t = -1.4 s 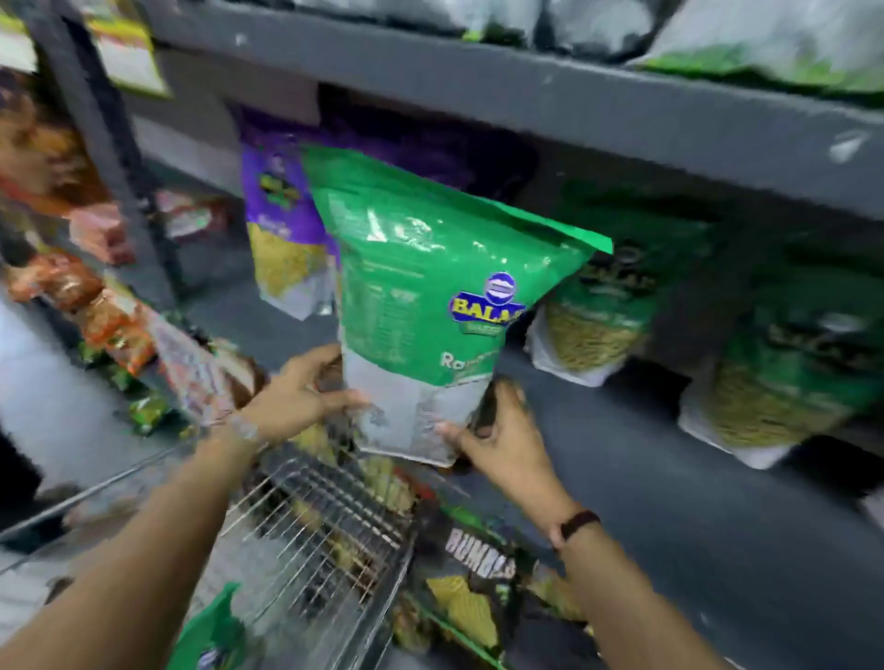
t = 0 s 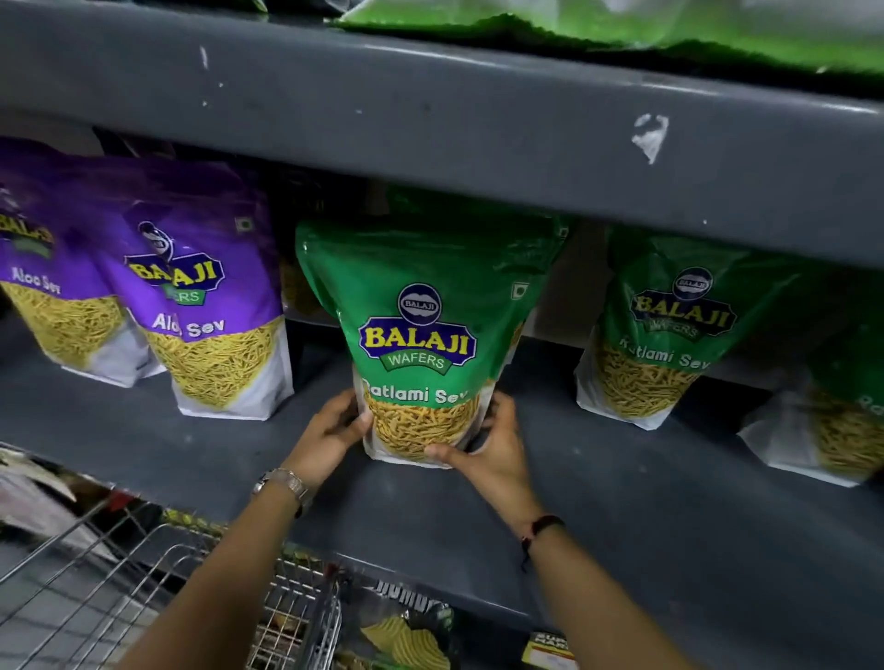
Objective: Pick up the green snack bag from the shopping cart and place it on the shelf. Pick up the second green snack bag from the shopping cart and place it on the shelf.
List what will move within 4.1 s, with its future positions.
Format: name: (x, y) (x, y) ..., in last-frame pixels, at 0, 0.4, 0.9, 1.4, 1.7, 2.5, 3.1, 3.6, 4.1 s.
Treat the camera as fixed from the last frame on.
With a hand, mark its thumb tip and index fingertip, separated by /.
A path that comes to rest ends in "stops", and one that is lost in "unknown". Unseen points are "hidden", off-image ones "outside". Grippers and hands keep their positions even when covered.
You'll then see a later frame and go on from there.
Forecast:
green Balaji Ratlami Sev snack bag: hidden hidden outside outside outside (633, 399) (653, 434) (647, 404) (693, 419)
left hand: (373, 413)/(385, 388) (240, 504)/(224, 465) outside outside outside (564, 467)/(535, 422) (672, 556)/(583, 450) (599, 453)/(555, 406) (393, 594)/(359, 524)
right hand: (423, 446)/(470, 395) (342, 532)/(373, 490) outside outside outside/(123, 626) (701, 454)/(667, 423) (708, 464)/(646, 442) (688, 457)/(669, 444) (484, 615)/(459, 546)

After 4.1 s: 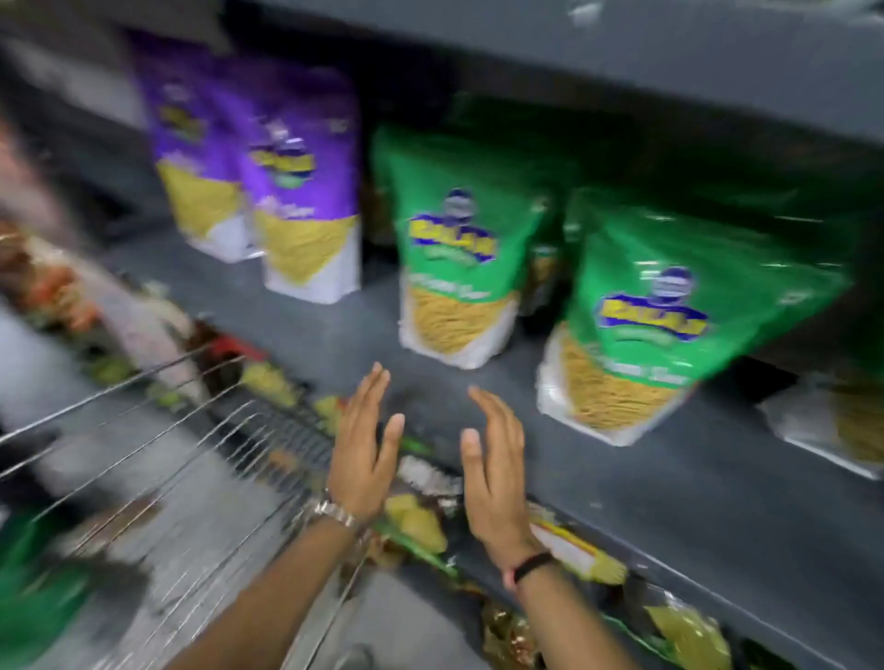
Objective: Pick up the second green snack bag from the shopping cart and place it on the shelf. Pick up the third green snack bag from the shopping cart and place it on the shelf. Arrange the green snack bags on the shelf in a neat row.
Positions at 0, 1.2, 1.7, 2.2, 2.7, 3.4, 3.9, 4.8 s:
green Balaji Ratlami Sev snack bag: (35, 594) (29, 554) (475, 388) outside outside (868, 426) outside outside
left hand: (407, 405)/(392, 367) (50, 607)/outside (407, 488)/(388, 410) (804, 503)/(765, 418) (789, 489)/(781, 463) (715, 423)/(706, 407) (810, 458)/(740, 425) (775, 478)/(756, 442)
right hand: (469, 427)/(462, 385) (97, 577)/(103, 521) (460, 529)/(503, 448) (865, 556)/outside outside outside outside outside

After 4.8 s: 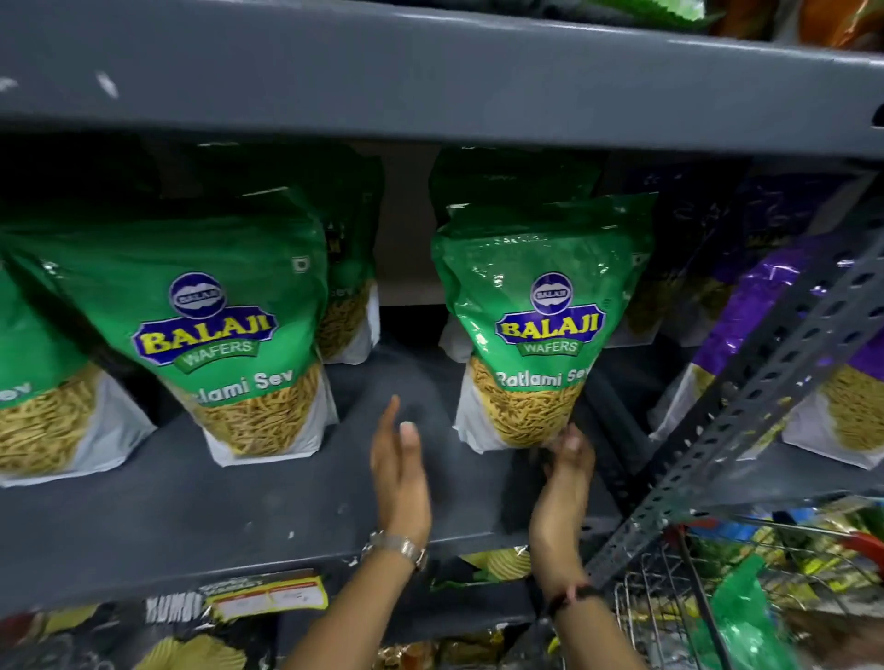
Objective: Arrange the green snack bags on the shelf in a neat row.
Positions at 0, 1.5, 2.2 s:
green Balaji Ratlami Sev snack bag: (539, 329) (471, 364) (471, 364)
left hand: (405, 417)/(394, 390) outside outside
right hand: (566, 430)/(560, 418) (96, 435)/(138, 394) (75, 437)/(140, 404)

